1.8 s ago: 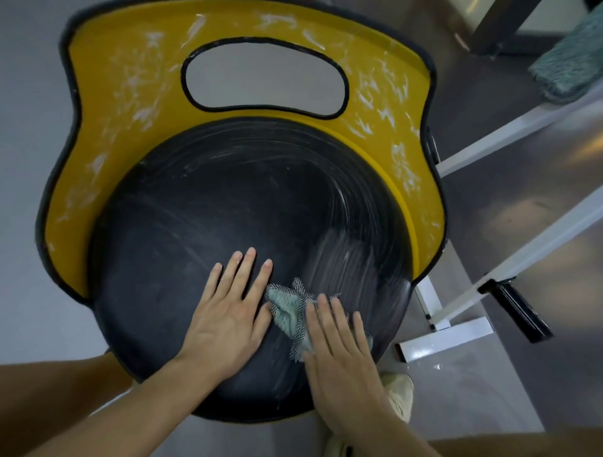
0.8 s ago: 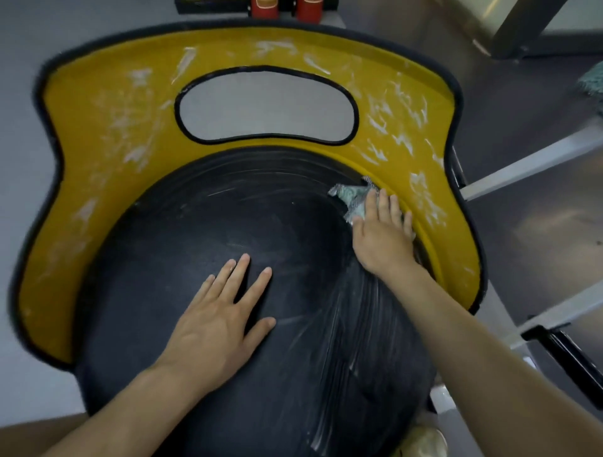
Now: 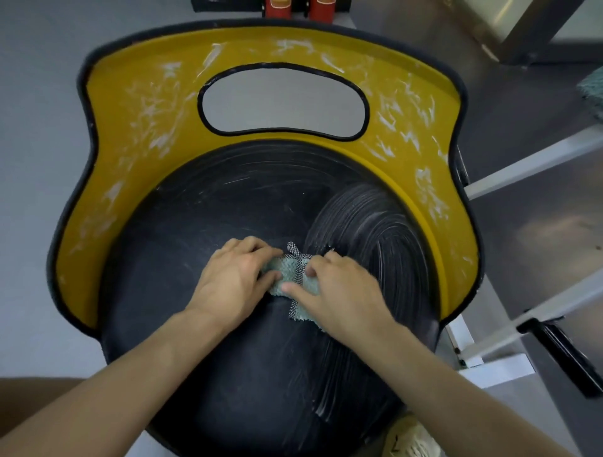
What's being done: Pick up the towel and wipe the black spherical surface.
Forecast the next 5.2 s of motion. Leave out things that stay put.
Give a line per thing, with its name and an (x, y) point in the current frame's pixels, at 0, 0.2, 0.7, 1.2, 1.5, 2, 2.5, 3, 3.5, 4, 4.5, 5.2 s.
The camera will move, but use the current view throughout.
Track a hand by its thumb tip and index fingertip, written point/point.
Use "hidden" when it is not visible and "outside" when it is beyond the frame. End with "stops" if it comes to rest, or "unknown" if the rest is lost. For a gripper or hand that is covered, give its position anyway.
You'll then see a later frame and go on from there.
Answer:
light green towel with checked trim: (294, 281) (295, 281) (309, 250) (293, 245) (289, 232) (291, 252) (293, 149) (299, 260) (293, 255) (290, 235) (290, 237) (290, 230)
left hand: (277, 273)/(279, 250) (284, 260)/(280, 248) (229, 218)/(229, 226) (230, 211)/(234, 214) (223, 203)/(224, 206) (233, 227)/(233, 228) (195, 141)/(199, 136) (245, 268)/(232, 270) (254, 225)/(249, 225) (210, 199)/(215, 203) (229, 243)/(230, 225) (221, 218)/(221, 219)
right hand: (284, 281)/(308, 272) (299, 272)/(307, 273) (373, 236)/(368, 244) (363, 229)/(358, 227) (365, 224)/(365, 222) (343, 250)/(347, 245) (380, 149)/(381, 143) (340, 264)/(348, 269) (334, 218)/(339, 219) (323, 173)/(331, 175) (339, 228)/(336, 213) (353, 211)/(353, 214)

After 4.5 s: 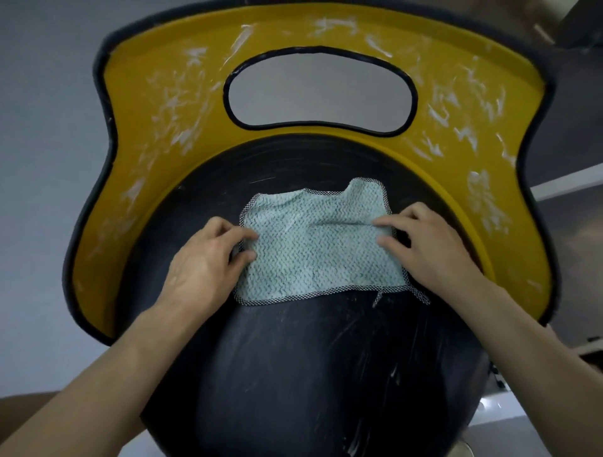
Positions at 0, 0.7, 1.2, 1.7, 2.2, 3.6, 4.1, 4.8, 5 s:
light green towel with checked trim: (320, 245) (322, 239) (334, 199) (343, 267) (360, 303) (354, 450) (347, 455) (441, 296) (437, 235)
left hand: (253, 250)/(256, 230) (247, 223)/(247, 225) (230, 177)/(230, 185) (311, 229)/(337, 232) (274, 273)/(289, 258) (305, 421)/(308, 354) (313, 436)/(316, 363) (317, 409)/(306, 332) (318, 383)/(305, 315)
right hand: (377, 238)/(372, 219) (393, 219)/(395, 223) (425, 181)/(423, 190) (330, 240)/(333, 229) (347, 329)/(343, 321) outside/(355, 422) outside/(341, 438) (427, 308)/(455, 274) (424, 241)/(449, 216)

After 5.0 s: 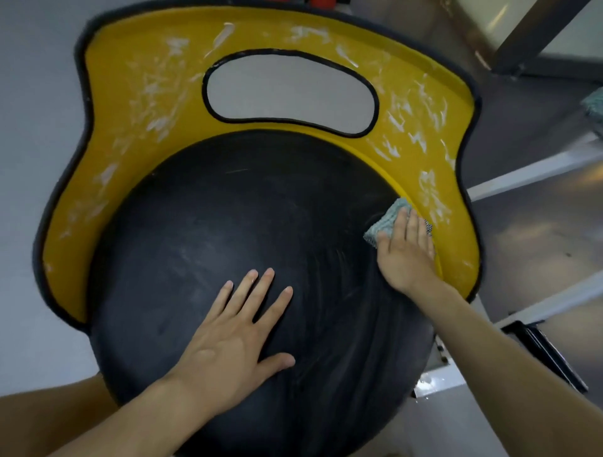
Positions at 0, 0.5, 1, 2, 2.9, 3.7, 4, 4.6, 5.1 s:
light green towel with checked trim: (396, 226) (391, 207) (386, 206) (209, 179) (214, 163) (289, 332) (321, 298) (231, 315) (231, 338)
left hand: (292, 354)/(280, 297) (272, 322)/(266, 251) (265, 296)/(252, 227) (193, 264)/(154, 207) (201, 276)/(144, 216) (226, 276)/(196, 216) (231, 301)/(211, 240) (182, 355)/(188, 295) (173, 347)/(161, 296)
right hand: (384, 231)/(405, 210) (375, 227)/(398, 200) (368, 192)/(387, 174) (201, 193)/(206, 162) (208, 170)/(215, 142) (281, 377)/(291, 319) (318, 329)/(323, 285) (225, 344)/(233, 291) (222, 382)/(228, 324)

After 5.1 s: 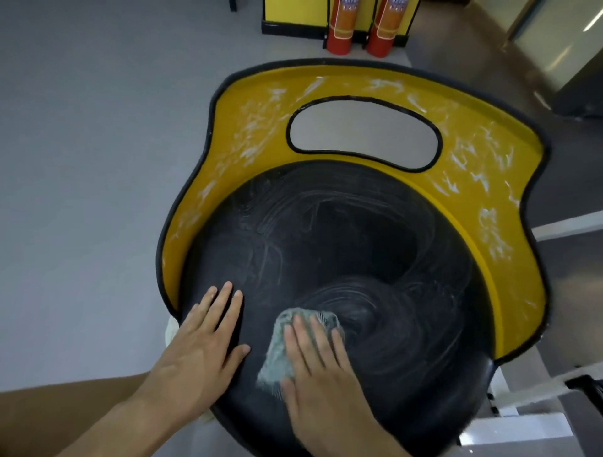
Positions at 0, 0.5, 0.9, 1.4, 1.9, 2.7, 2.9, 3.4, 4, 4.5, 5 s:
light green towel with checked trim: (294, 344) (277, 182) (231, 216) (419, 207) (391, 187) (354, 205) (418, 224) (315, 241) (319, 325) (321, 344) (385, 337)
left hand: (249, 342)/(238, 297) (263, 320)/(247, 259) (285, 361)/(276, 312) (281, 338)/(270, 277) (271, 306)/(255, 261) (276, 283)/(248, 237) (277, 285)/(251, 238) (266, 299)/(245, 245) (287, 297)/(283, 252) (329, 310)/(329, 300) (400, 311)/(412, 300)
right hand: (284, 383)/(291, 331) (262, 191)/(270, 169) (232, 225)/(227, 197) (410, 207)/(421, 198) (379, 186)/(393, 172) (349, 209)/(357, 186) (411, 230)/(422, 211) (314, 252)/(318, 221) (313, 356)/(318, 311) (347, 321)/(354, 283) (425, 330)/(438, 330)

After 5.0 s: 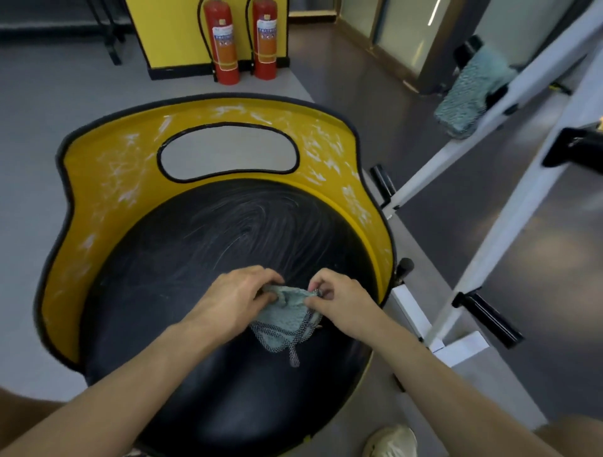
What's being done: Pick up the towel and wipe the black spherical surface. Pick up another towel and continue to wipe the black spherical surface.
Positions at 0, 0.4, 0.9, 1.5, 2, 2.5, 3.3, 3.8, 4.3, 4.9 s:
light green towel with checked trim: (287, 318) (309, 291) (327, 259) (310, 210) (320, 265) (334, 278) stops
light green towel with checked trim: (474, 91) (474, 91) (474, 91) (474, 91) (474, 91) (474, 91) (466, 100) (443, 86) (244, 232) (230, 325)
left hand: (275, 290)/(284, 277) (278, 314)/(290, 294) (231, 327)/(223, 279) (208, 334)/(206, 283) (226, 326)/(208, 275) (340, 238)/(333, 185) (469, 80)/(467, 60) (419, 63)/(413, 71) (211, 207)/(211, 212) (205, 334)/(207, 304)
right hand: (301, 299)/(310, 294) (319, 272)/(323, 248) (319, 264)/(328, 242) (299, 213)/(311, 196) (313, 278)/(316, 257) (386, 196)/(385, 166) (493, 56)/(490, 51) (442, 59)/(454, 51) (258, 215)/(261, 209) (229, 337)/(232, 304)

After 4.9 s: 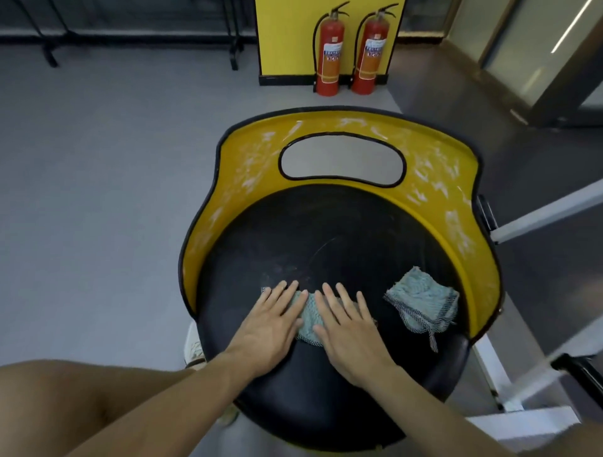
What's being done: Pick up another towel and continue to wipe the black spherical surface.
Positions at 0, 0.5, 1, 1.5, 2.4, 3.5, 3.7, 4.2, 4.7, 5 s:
light green towel with checked trim: (313, 316) (317, 321) (315, 321) (281, 331) (327, 306) (305, 337) (294, 283) (291, 265) (264, 300) (258, 233)
left hand: (301, 316)/(303, 290) (298, 325)/(295, 289) (270, 313)/(271, 292) (243, 308)/(241, 285) (248, 314)/(241, 281) (244, 317)/(241, 282) (248, 310)/(241, 282) (245, 311)/(240, 285) (221, 303)/(222, 270) (237, 291)/(219, 263)
right hand: (318, 326)/(322, 296) (324, 348)/(333, 317) (358, 309)/(359, 283) (274, 333)/(278, 299) (313, 318)/(327, 289) (285, 360)/(298, 321) (272, 294)/(280, 262) (269, 272)/(278, 243) (239, 316)/(246, 283) (239, 235)/(245, 211)

